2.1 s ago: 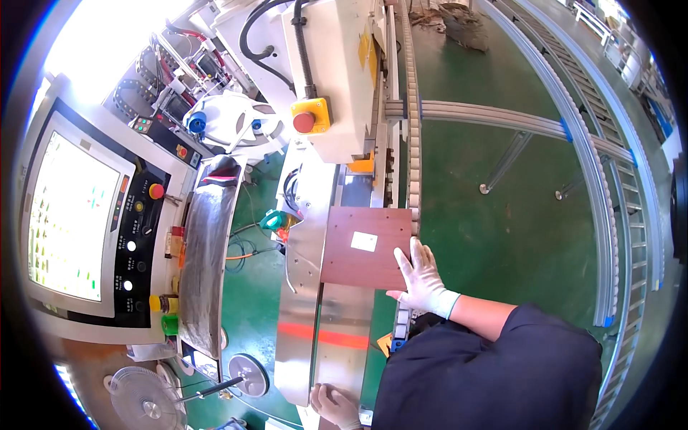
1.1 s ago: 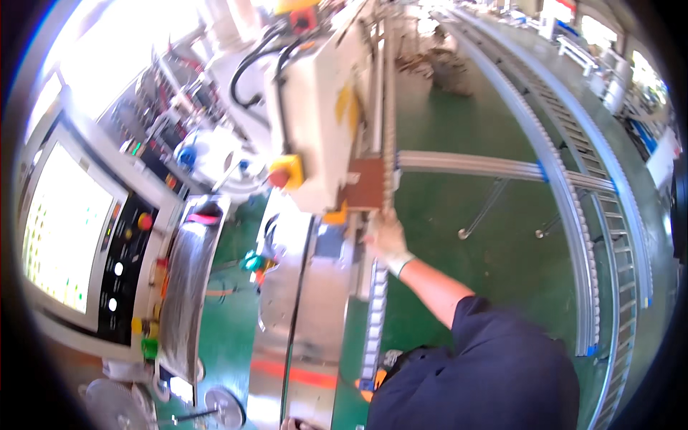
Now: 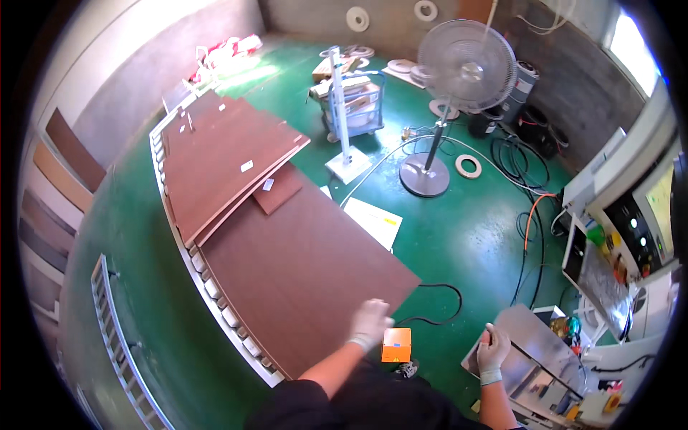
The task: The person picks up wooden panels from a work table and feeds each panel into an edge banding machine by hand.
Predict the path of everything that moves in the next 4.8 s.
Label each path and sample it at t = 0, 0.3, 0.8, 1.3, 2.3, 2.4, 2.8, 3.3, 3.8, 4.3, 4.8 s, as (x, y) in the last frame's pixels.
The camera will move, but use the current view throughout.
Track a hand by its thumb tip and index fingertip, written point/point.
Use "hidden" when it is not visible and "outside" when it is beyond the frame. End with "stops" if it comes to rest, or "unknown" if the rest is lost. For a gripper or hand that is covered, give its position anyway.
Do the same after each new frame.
small square brown wooden panel: (276, 188) (276, 188) (278, 191) (278, 189) (279, 208) (285, 223) (323, 282) (330, 334) (325, 356) (473, 370) outside
left hand: (387, 318)/(383, 310) (291, 266)/(267, 262) (286, 215)/(270, 203) (284, 216)/(270, 208) (306, 220)/(300, 203) (314, 235)/(306, 218) (353, 292)/(338, 271) (317, 344)/(296, 337) (319, 371)/(320, 366) (413, 361)/(420, 341) (486, 358)/(498, 345)
right hand: (484, 335)/(487, 329) (491, 334)/(496, 327) (499, 331)/(504, 328) (497, 332)/(501, 327) (510, 346)/(516, 343) (510, 345)/(516, 342) (494, 332)/(499, 328) (487, 326)/(488, 322) (482, 326)/(485, 319) (476, 394)/(486, 370) outside

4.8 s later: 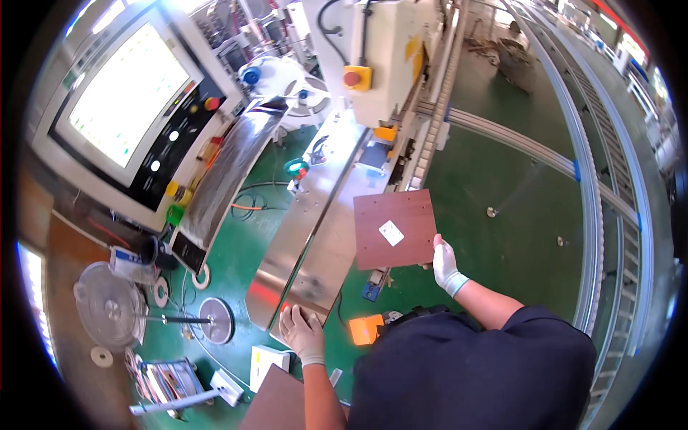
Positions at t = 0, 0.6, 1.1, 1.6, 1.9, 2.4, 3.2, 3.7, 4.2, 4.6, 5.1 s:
small square brown wooden panel: (394, 229) (370, 201) (378, 158) (407, 114) (407, 111) hidden hidden hidden hidden hidden hidden
left hand: (311, 317)/(296, 309) (309, 321)/(295, 313) (312, 324)/(296, 315) (311, 322)/(296, 313) (322, 311)/(303, 303) (360, 385)/(343, 384) outside outside outside outside outside
right hand: (439, 232)/(424, 243) (377, 253)/(380, 226) (391, 200)/(393, 176) (410, 149)/(412, 132) (394, 192)/(393, 181) (361, 251)/(353, 237) (415, 373)/(416, 368) (468, 365)/(471, 367) outside/(453, 428) outside/(450, 429) outside

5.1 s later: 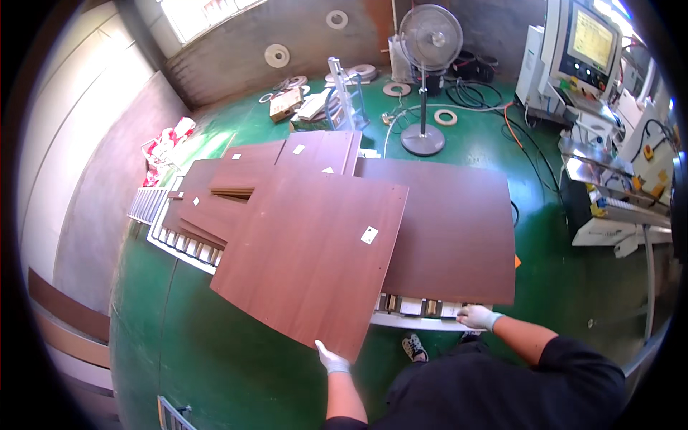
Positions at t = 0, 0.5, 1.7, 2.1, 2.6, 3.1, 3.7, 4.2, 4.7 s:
large brown wooden panel: (312, 253) (326, 284) (500, 242) (578, 258) (597, 271) (603, 255) (609, 228) (627, 229) (640, 225)
left hand: (315, 340)/(329, 334) (328, 385)/(334, 379) (347, 296)/(356, 292) (462, 222)/(457, 234) (511, 212)/(500, 220) (514, 189)/(509, 185) (447, 306)/(442, 299) (430, 308)/(428, 313) (479, 315)/(474, 318)
right hand: (457, 320)/(458, 317) (425, 258)/(425, 248) (563, 314)/(549, 323) (565, 366)/(553, 370) (560, 379)/(550, 383) (571, 365)/(563, 360) (558, 320)/(553, 317) (577, 307)/(571, 307) (604, 301)/(599, 304)

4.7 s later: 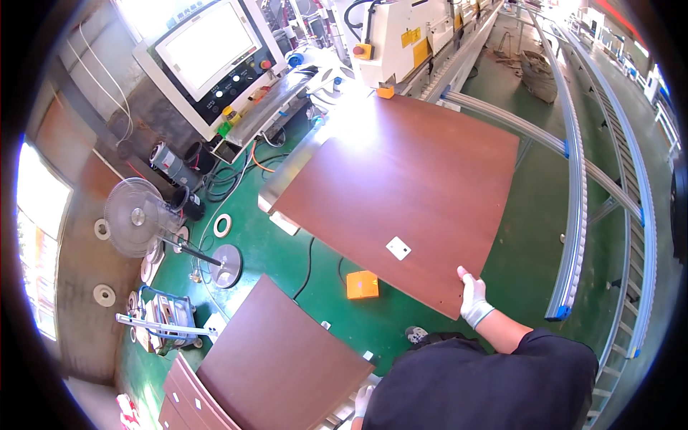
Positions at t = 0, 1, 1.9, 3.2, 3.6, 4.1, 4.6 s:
large brown wooden panel: (405, 193) (433, 144) (433, 144) (433, 144) hidden hidden hidden
long narrow brown panel with drilled holes: (202, 408) (202, 408) (202, 408) (220, 428) (224, 427) (230, 428) (239, 410)
long wide brown wooden panel: (183, 412) (183, 412) (183, 412) (183, 412) (183, 412) (183, 412) outside
left hand: (369, 387)/(372, 387) (373, 397)/(371, 397) outside outside outside outside outside
right hand: (462, 269)/(460, 271) (479, 224)/(473, 217) (422, 338)/(423, 333) (376, 368)/(378, 359) (283, 394)/(284, 388) (245, 401)/(256, 406) (234, 415)/(235, 408)

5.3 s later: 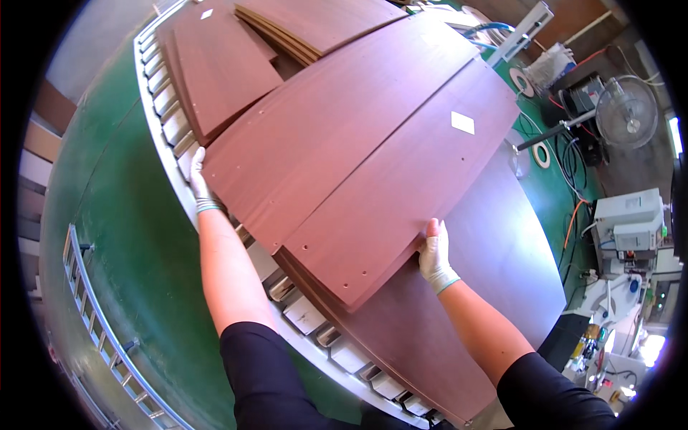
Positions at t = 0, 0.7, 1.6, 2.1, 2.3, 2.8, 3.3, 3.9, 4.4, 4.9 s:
long narrow brown panel with drilled holes: (414, 188) (441, 188) (441, 186) (472, 210) (495, 231) (520, 320) (535, 361) (538, 373) (547, 423) outside
long wide brown wooden panel: (333, 134) (346, 147) (377, 142) (397, 183) (425, 213) (479, 333) (493, 400) (493, 407) (508, 408) (508, 408)
left hand: (202, 148)/(215, 144) (229, 191)/(227, 181) (302, 94)/(297, 104) (312, 167)/(282, 156) (334, 218)/(299, 200) (367, 348)/(346, 333) (406, 405)/(383, 394) (414, 405)/(397, 395) (499, 408)/(491, 398) (538, 423)/(536, 417)
right hand: (431, 220)/(424, 211) (457, 232)/(439, 231) (454, 236)/(444, 225) (482, 255)/(470, 247) (499, 275)/(486, 261) (505, 352)/(498, 340) (519, 370)/(518, 354) (506, 397)/(496, 392) outside outside

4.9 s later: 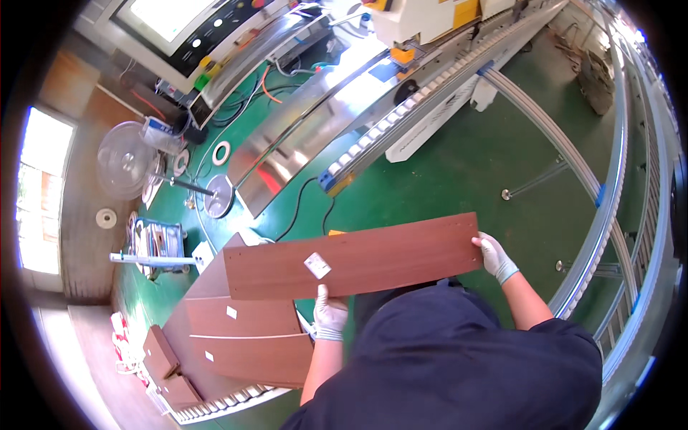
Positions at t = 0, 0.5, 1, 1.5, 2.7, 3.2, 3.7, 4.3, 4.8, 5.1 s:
long narrow brown panel with drilled holes: (355, 260) (404, 172) (398, 110) (445, 68) (502, 65) (502, 65) (502, 65) hidden hidden hidden
long wide brown wooden panel: (253, 358) (253, 358) (253, 358) (253, 358) (253, 358) (266, 356) (263, 351) (251, 335) (286, 296) (290, 259)
left hand: (319, 285)/(324, 275) (390, 199)/(394, 203) (361, 137)/(360, 150) (397, 101)/(398, 113) (327, 225)/(315, 226) (328, 382)/(335, 376) (337, 359)/(341, 355) (301, 323)/(310, 304) (291, 343)/(293, 332) (294, 300)/(298, 290)
right hand: (475, 236)/(464, 232) (513, 263)/(500, 256) (523, 240)/(511, 241) (549, 194)/(536, 197) (439, 188)/(434, 181) (399, 205)/(394, 197) (399, 219)/(392, 214) (319, 280)/(315, 260) (377, 188)/(374, 194) (469, 160)/(460, 164)

